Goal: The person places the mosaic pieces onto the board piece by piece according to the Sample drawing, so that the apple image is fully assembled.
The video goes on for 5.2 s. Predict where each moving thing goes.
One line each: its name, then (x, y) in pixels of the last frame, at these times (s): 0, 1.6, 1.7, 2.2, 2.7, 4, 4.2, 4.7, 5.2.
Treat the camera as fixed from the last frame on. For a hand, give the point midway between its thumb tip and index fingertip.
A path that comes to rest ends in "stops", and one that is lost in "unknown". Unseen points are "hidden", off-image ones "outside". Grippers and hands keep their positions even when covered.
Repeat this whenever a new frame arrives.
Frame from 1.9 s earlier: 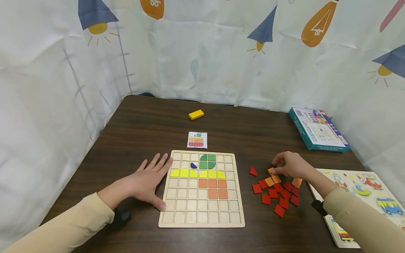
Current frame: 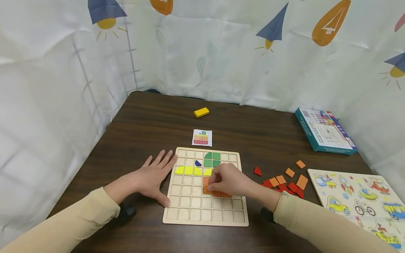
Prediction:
orange square tile: (301, 164) (301, 164) (301, 164) (301, 164) (298, 163) (199, 179) stops
right hand: (203, 190) (246, 165) (262, 158) (296, 164) (296, 166) (195, 179) stops

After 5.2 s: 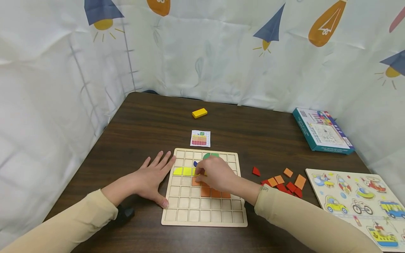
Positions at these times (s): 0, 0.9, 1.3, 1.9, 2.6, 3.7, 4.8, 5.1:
orange square tile: (273, 182) (273, 182) (271, 179) (249, 171) (196, 192) stops
right hand: (191, 181) (265, 181) (266, 182) (247, 174) (191, 192) (191, 192) (194, 193) (232, 169)

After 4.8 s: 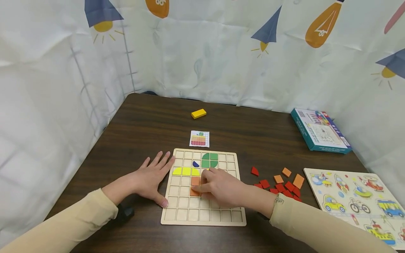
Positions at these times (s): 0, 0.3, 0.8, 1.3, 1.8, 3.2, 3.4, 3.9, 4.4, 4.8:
orange square tile: (287, 171) (287, 171) (287, 171) (285, 170) (256, 162) (185, 181) stops
right hand: (193, 192) (231, 169) (281, 173) (282, 174) (255, 164) (179, 180) (179, 181) (198, 174) (252, 168) (272, 179)

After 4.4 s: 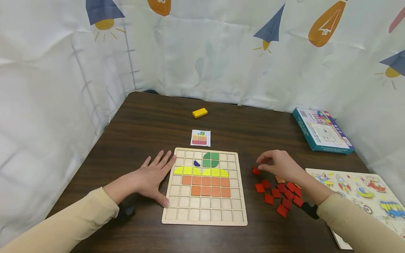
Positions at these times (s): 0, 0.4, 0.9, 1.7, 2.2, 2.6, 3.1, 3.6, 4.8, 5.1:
orange square tile: (280, 181) (280, 181) (278, 174) (251, 169) (201, 181) (186, 189) stops
right hand: (253, 168) (273, 179) (274, 177) (249, 171) (198, 181) (181, 190) (179, 191) (179, 195) (217, 173) (257, 167)

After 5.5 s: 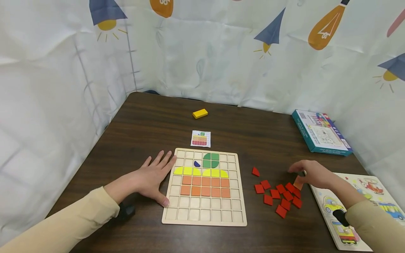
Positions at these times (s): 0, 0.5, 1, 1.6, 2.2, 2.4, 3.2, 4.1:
orange square tile: (298, 185) (294, 181) (290, 178) (272, 163) (216, 167) (201, 171) (176, 180) (177, 179)
right hand: (289, 180) (289, 184) (286, 182) (266, 168) (212, 169) (197, 173) (171, 181) (182, 176)

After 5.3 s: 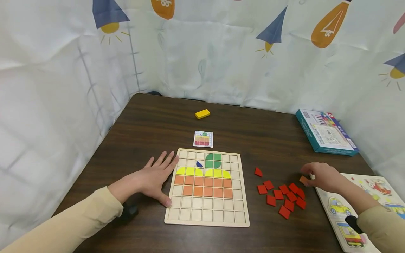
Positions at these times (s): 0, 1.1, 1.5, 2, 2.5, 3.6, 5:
orange square tile: (304, 181) (258, 164) (216, 172) (180, 190) stops
right hand: (300, 181) (254, 167) (211, 175) (175, 189) (171, 190) (219, 172) (265, 187)

